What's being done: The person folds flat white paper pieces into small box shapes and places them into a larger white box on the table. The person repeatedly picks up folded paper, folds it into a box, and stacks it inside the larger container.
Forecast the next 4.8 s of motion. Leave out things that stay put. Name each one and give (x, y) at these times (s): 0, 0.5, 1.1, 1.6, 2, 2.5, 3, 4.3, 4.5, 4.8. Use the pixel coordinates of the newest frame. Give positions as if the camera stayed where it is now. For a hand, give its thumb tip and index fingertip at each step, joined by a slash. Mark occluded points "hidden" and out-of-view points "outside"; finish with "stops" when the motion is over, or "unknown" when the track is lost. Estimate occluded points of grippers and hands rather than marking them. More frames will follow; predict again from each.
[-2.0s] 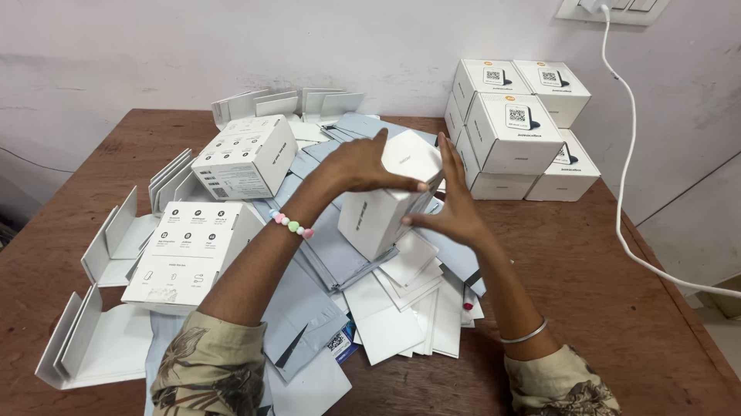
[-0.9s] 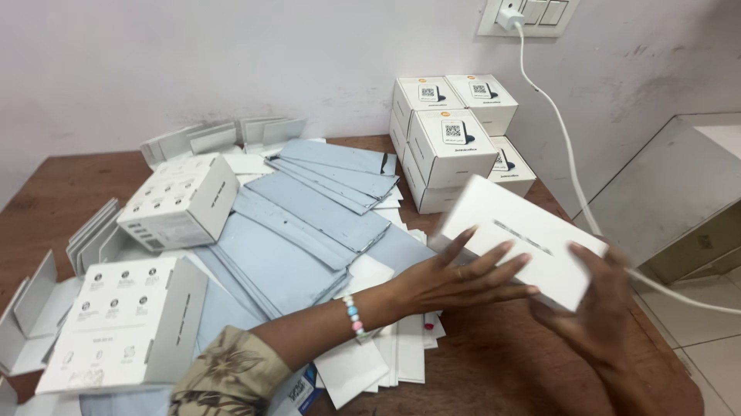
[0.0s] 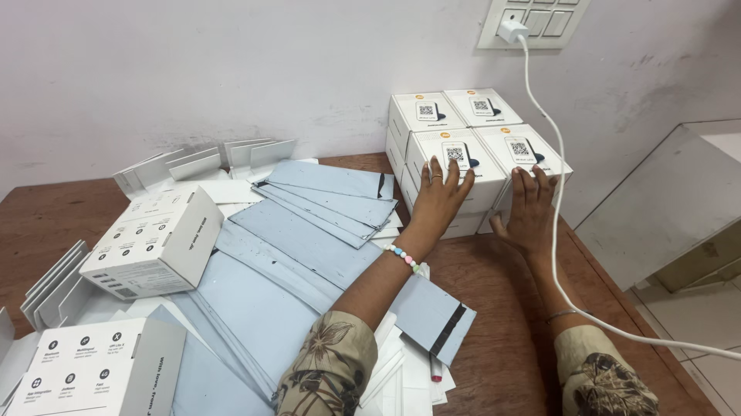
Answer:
white product box with QR code: (153, 243) (153, 243) (153, 243) (171, 246) (165, 248) (268, 184) (394, 285) (522, 282) (533, 291) (540, 277)
left hand: (449, 201)/(469, 171) (441, 230)/(447, 163) (220, 260)/(180, 187) (192, 249)/(144, 216) (190, 228)/(161, 218) (199, 198)/(269, 175) (329, 210)/(377, 223) (530, 324)/(482, 274) (548, 342)/(507, 284) (555, 327)/(513, 268)
right hand: (498, 216)/(518, 174) (465, 227)/(501, 186) (355, 273)/(365, 223) (350, 280)/(353, 232) (348, 283)/(352, 231) (361, 302)/(374, 224) (435, 305)/(419, 283) (526, 323)/(551, 295) (541, 336)/(566, 306) (541, 324)/(569, 291)

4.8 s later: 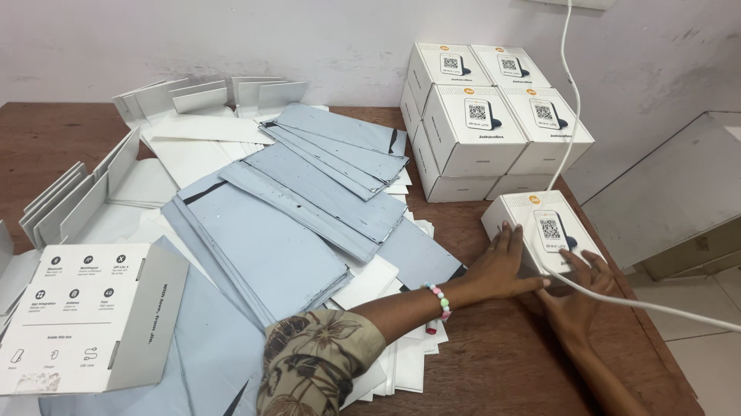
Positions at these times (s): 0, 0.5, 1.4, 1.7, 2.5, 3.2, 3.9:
white product box with QR code: (541, 237) (540, 216) (522, 234) stops
white product box with QR code: (90, 318) (90, 318) (104, 312) (91, 316) (342, 217) (550, 232) (581, 198)
left hand: (545, 286)/(512, 229) (535, 260)/(511, 205) (156, 319)/(82, 254) (143, 320)/(85, 255) (297, 217)/(338, 210) (526, 237)/(526, 235) (555, 254)/(536, 218)
right hand: (531, 283)/(564, 254) (527, 256)/(563, 229) (432, 318)/(438, 289) (427, 326)/(432, 299) (436, 349)/(450, 278) (576, 282)/(598, 229) (563, 231)/(587, 207)

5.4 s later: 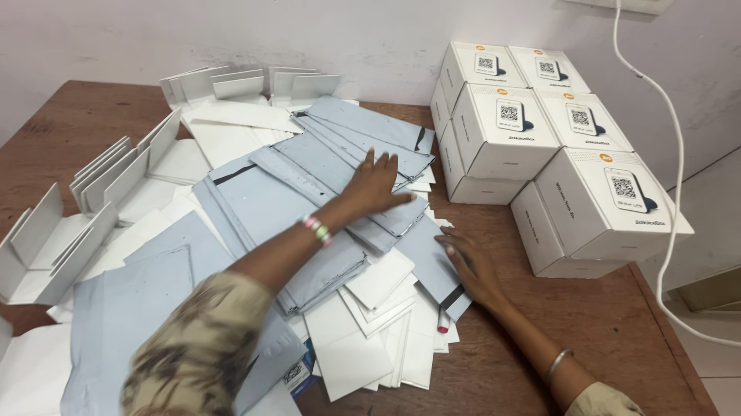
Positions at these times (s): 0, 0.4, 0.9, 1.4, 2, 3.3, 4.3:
grey-blue mailer envelope: hidden hidden (367, 142) (349, 175) (371, 225) (520, 286) (502, 262)
grey-blue mailer envelope: (434, 263) (434, 263) (434, 263) (434, 263) (434, 263) (434, 263) (451, 293)
grey-blue mailer envelope: (370, 125) (370, 125) (362, 122) (337, 138) (329, 143) stops
left hand: (412, 199)/(391, 155) (431, 160)/(425, 133) (408, 166)/(410, 160) (308, 181)/(323, 169) (365, 268)/(372, 249) (479, 311)/(487, 245) (484, 375)/(503, 347)
right hand: (447, 248)/(438, 236) (453, 245)/(443, 240) (454, 246)/(444, 240) (454, 249)/(448, 241) (479, 277)/(476, 254) (546, 310)/(547, 282) (527, 334)/(501, 305)

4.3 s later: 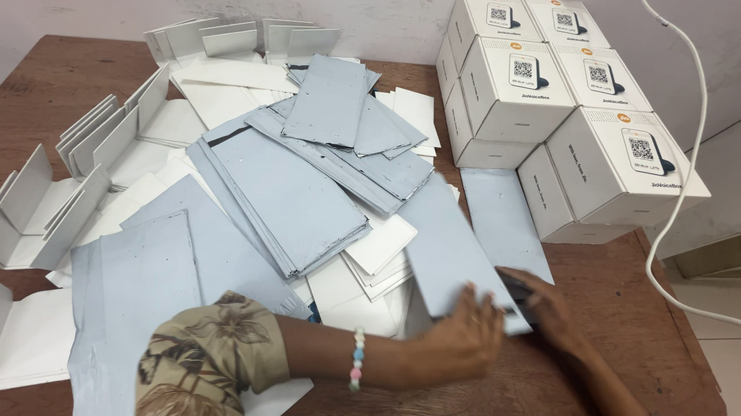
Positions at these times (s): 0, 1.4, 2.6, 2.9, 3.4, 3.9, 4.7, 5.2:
grey-blue mailer envelope: (455, 254) (506, 236) (508, 243) (508, 243) (508, 243) (508, 243) (508, 243) hidden
grey-blue mailer envelope: (326, 102) (326, 102) (363, 66) (402, 155) (450, 252) (478, 274) (571, 226) (527, 242)
left hand: (484, 335)/(505, 308) (503, 329)/(496, 273) (334, 96)/(342, 74) (338, 142)/(356, 116) (396, 220)/(423, 202) (446, 222)/(469, 216) (482, 148)/(483, 160) (513, 343)/(505, 265)
right hand: (529, 296)/(503, 269) (513, 338)/(506, 272) (521, 293)/(524, 266) (534, 280)/(548, 248) (534, 267)/(536, 256) (525, 351)/(525, 274) (615, 306)/(624, 282) (565, 289)/(567, 270)

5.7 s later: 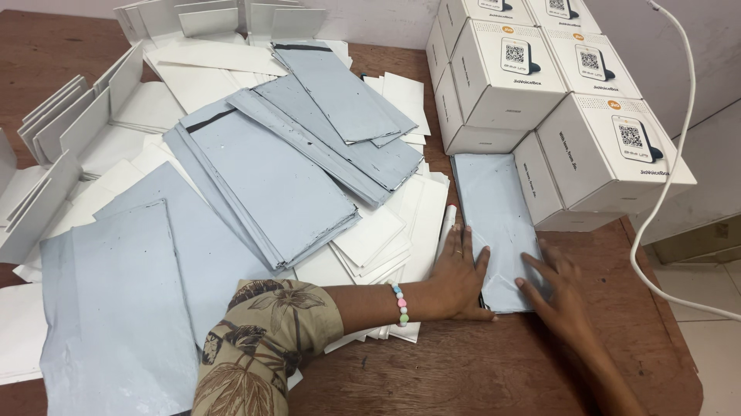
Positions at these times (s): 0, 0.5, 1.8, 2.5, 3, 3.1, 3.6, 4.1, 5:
grey-blue mailer envelope: (336, 92) (336, 92) (339, 89) (500, 259) (506, 236) (505, 233) (497, 225) (509, 231) (509, 231)
grey-blue mailer envelope: (401, 122) (401, 122) (401, 122) (401, 122) (401, 122) (401, 122) (401, 122) (344, 90) (437, 180)
left hand: (493, 319)/(483, 246) (488, 317)/(481, 243) (368, 129)/(375, 118) (510, 351)/(537, 329) (512, 305)/(526, 292) (510, 301)/(522, 287) (505, 306)/(516, 288) (422, 150)/(423, 137) (463, 229)/(478, 208)
right hand: (516, 287)/(521, 256) (503, 316)/(495, 272) (518, 292)/(520, 265) (524, 305)/(524, 285) (562, 291)/(537, 257) (562, 291)/(537, 257) (532, 298)/(526, 262) (519, 310)/(519, 273) (541, 296)/(553, 263)

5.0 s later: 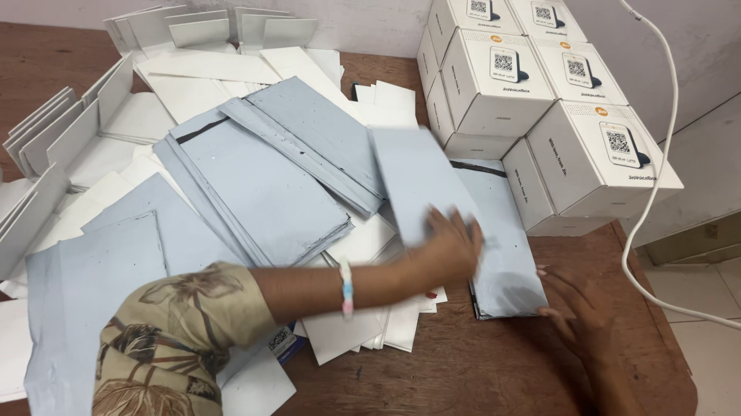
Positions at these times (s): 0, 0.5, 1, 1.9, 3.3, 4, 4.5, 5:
grey-blue mailer envelope: (426, 191) (492, 241) (488, 230) (487, 230) (502, 233) hidden hidden hidden
grey-blue mailer envelope: (324, 133) (324, 133) (324, 133) (324, 133) (449, 221) (491, 234) (487, 232) (487, 238)
left hand: (453, 238)/(468, 217) (519, 323)/(528, 300) (520, 314)/(523, 288) (492, 308)/(477, 251) (464, 279)/(490, 267) (512, 305)/(529, 283) (497, 330)/(499, 290) (379, 202)/(379, 181)
right hand: (532, 305)/(542, 272) (546, 296)/(543, 270) (534, 294)/(527, 269) (508, 323)/(505, 269) (558, 304)/(559, 258) (554, 283)/(543, 257) (526, 295)/(524, 265) (513, 309)/(516, 274)

